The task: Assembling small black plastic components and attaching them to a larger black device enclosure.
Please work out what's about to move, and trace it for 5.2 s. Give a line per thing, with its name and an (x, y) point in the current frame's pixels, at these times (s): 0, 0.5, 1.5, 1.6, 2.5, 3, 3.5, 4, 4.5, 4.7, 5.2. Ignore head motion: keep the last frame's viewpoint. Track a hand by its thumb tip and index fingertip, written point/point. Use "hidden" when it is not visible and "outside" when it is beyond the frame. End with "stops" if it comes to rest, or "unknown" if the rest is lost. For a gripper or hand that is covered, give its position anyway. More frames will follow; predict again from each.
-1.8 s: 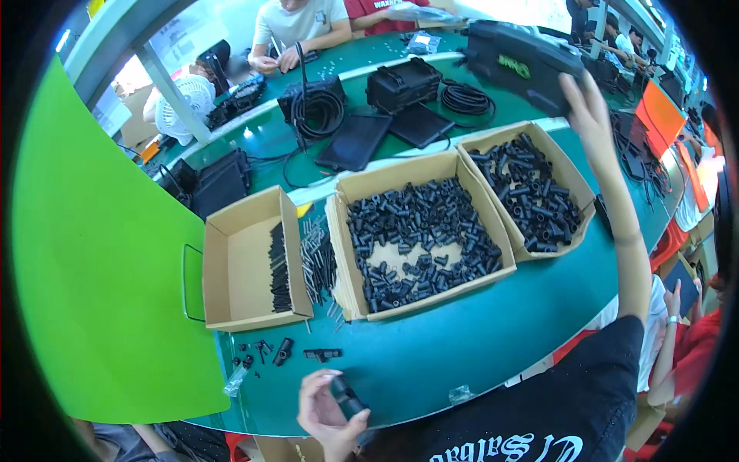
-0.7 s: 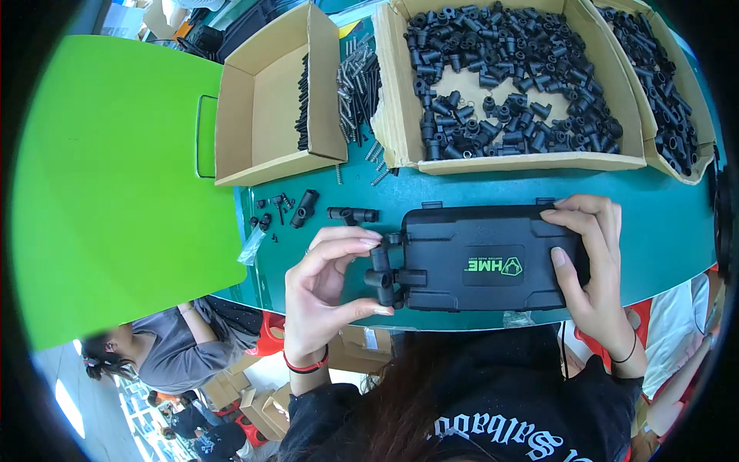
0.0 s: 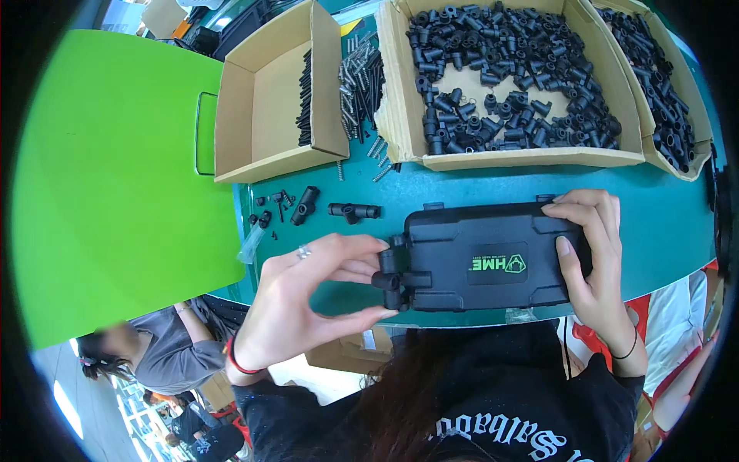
black HME enclosure: (497, 258) (497, 257) (500, 254) (503, 255) (512, 250) (508, 252) (510, 265) (517, 288) hidden outside outside
black cross-shaped hinge assembly: (390, 277) (398, 280) (398, 270) (398, 269) (410, 259) (408, 259) (405, 273) (386, 307) hidden outside outside
left hand: (382, 311)/(378, 247) (389, 320)/(379, 272) (394, 287)/(376, 204) (395, 287)/(380, 207) (403, 282)/(410, 209) (404, 279)/(408, 218) (414, 283)/(412, 196) (361, 285)/(335, 257) (361, 278)/(351, 262) (349, 281)/(347, 273) (355, 290)/(355, 285)
right hand: (565, 245)/(555, 214) (568, 243)/(557, 213) (564, 244)/(556, 212) (564, 244)/(557, 211) (564, 247)/(559, 211) (563, 246)/(559, 211) (561, 269)/(569, 202) (572, 313)/(598, 205) unknown

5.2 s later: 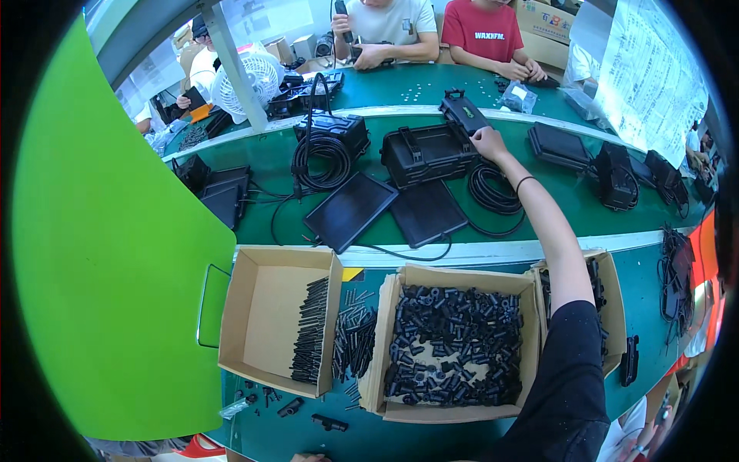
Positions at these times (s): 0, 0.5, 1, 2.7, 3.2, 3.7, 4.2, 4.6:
black plastic hinge centre piece: hidden hidden hidden (425, 354) (435, 363) (433, 372) (436, 378) (439, 378)
right hand: (467, 142)/(479, 134) (481, 148)/(477, 135) (566, 289)/(570, 284) (452, 374)/(455, 356) (466, 375)/(460, 364) (466, 378)/(457, 360) (463, 380)/(455, 360) (465, 387)/(460, 369)

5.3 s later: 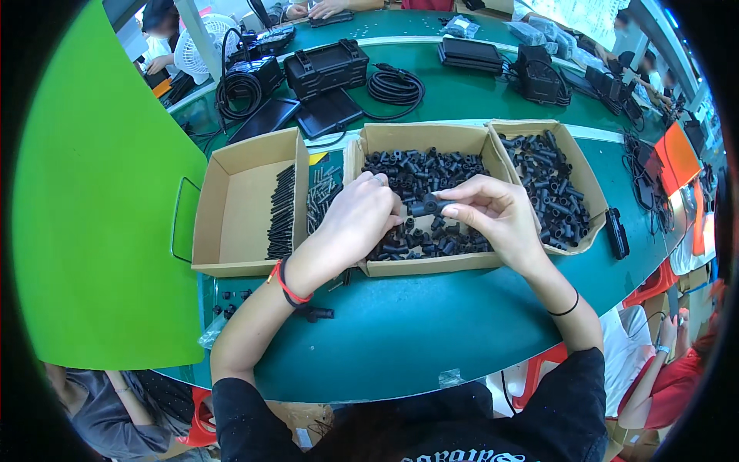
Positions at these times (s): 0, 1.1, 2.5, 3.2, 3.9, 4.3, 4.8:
black plastic hinge centre piece: (428, 204) (439, 196) (313, 340) (291, 331) stops
black plastic hinge end sleeve: (447, 204) (455, 195) (328, 334) (303, 321) stops
black plastic hinge end sleeve: hidden (418, 202) (301, 346) (282, 340) stops
left hand: (396, 226)/(390, 213) (409, 209)/(412, 189) (309, 353)/(300, 345) (296, 344)/(278, 332) (288, 334)/(272, 326) (264, 206)/(265, 197) (309, 212)/(317, 196)
right hand: (449, 211)/(442, 195) (457, 201)/(452, 187) (337, 344)/(335, 330) (530, 169)/(525, 164) (524, 193)/(524, 178) (519, 174)/(519, 164) (344, 199)/(349, 181)

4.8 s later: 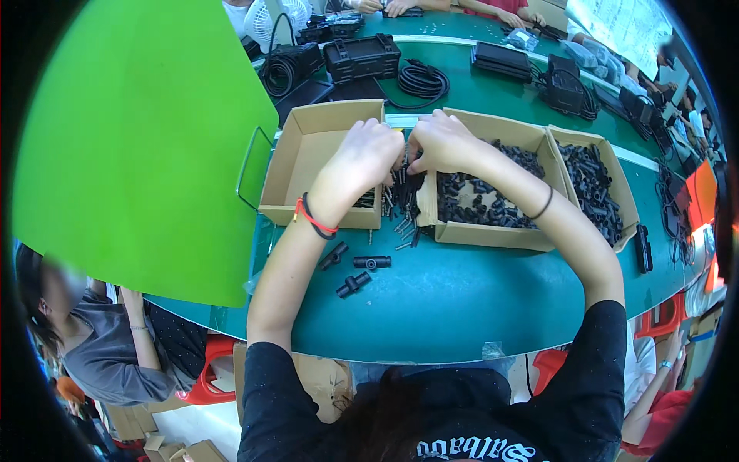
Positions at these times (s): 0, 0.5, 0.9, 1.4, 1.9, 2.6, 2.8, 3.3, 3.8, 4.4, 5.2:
small metal spring: hidden hidden hidden (542, 157) (543, 181) (513, 189) (506, 187) (502, 188) (493, 192) (502, 173) (500, 168)
small metal spring: hidden hidden hidden (514, 172) (509, 187) hidden hidden hidden hidden hidden hidden
thin black pin: hidden hidden hidden hidden hidden hidden hidden hidden (483, 146) (491, 148) (502, 160)
left hand: (382, 177)/(392, 164) (391, 172)/(392, 172) (385, 160)/(386, 161) (509, 177)/(511, 173) (495, 189)/(498, 181) (395, 177)/(394, 162) (398, 182)/(395, 171) (405, 182)/(400, 178) (471, 122)/(472, 118) (486, 136)/(485, 130) (501, 176)/(505, 142)
right hand: (416, 172)/(422, 157) (405, 179)/(408, 160) (425, 124)/(427, 117) (539, 160)/(530, 143) (546, 186)/(541, 170) (517, 187)/(508, 181) (513, 188)/(503, 180) (508, 186)/(499, 183) (497, 198)/(485, 186) (505, 178)/(499, 161) (514, 173)/(504, 154)

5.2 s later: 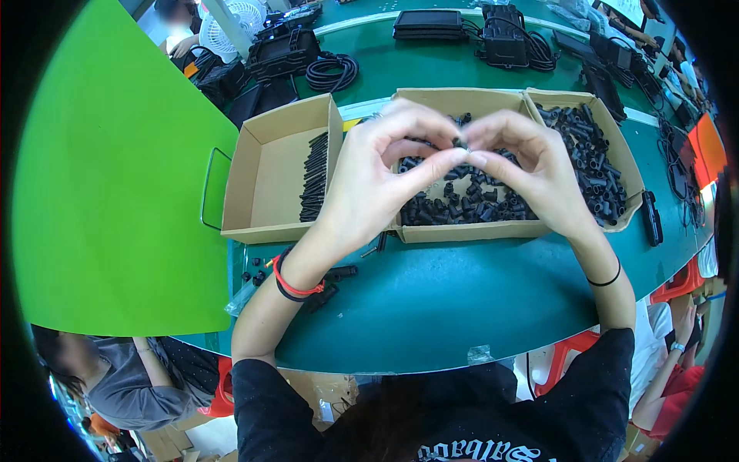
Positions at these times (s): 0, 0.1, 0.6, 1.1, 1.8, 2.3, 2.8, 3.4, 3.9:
black HME enclosure: (603, 89) (603, 89) (603, 89) (603, 89) (600, 56) (529, 268) (463, 314) (455, 315) hidden
black plastic hinge centre piece: (322, 297) (322, 297) (322, 297) (322, 297) (322, 297) (340, 307) (351, 312) (385, 327) (384, 328)
black plastic hinge end sleeve: (331, 289) (331, 289) (331, 289) (331, 289) (331, 289) (345, 296) (348, 299) (385, 311) (384, 313)
black plastic hinge end sleeve: (313, 305) (313, 305) (313, 305) (313, 305) (313, 305) (336, 318) (356, 324) (389, 343) (387, 343)
thin black pin: (457, 143) (477, 137) (453, 150) hidden hidden hidden hidden hidden hidden
left hand: (457, 164)/(458, 121) (464, 174)/(451, 104) (429, 168)/(428, 166) (306, 179)/(308, 172) (319, 317)/(307, 290) (343, 329)/(330, 296) (357, 335)/(346, 292) (389, 353)/(388, 302) (383, 358)/(385, 307)
right hand: (476, 157)/(461, 134) (479, 149)/(462, 124) (486, 139)/(482, 127) (498, 115)/(495, 112) (600, 75)/(607, 79) (597, 192)/(586, 200) (517, 248)/(517, 234) (491, 301)/(488, 296) unknown

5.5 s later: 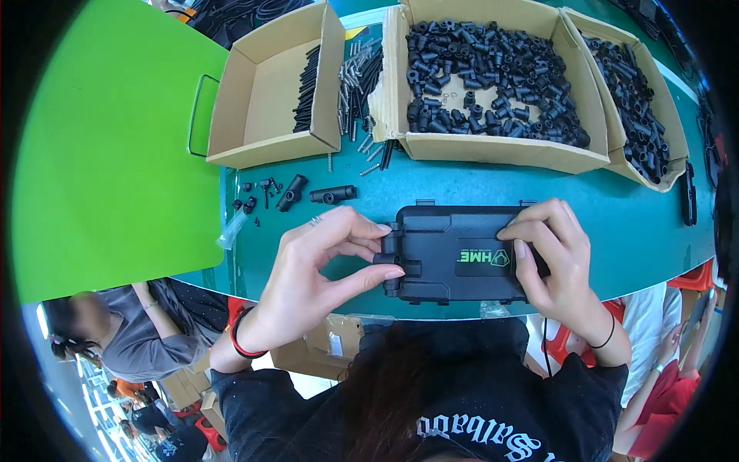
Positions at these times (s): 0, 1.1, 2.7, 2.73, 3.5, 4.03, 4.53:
left hand: (392, 271)/(382, 236) (401, 274)/(398, 235) (399, 241)/(358, 252) (400, 240)/(359, 252) (402, 234)/(371, 251) (392, 267)/(373, 257) (384, 279)/(374, 261)

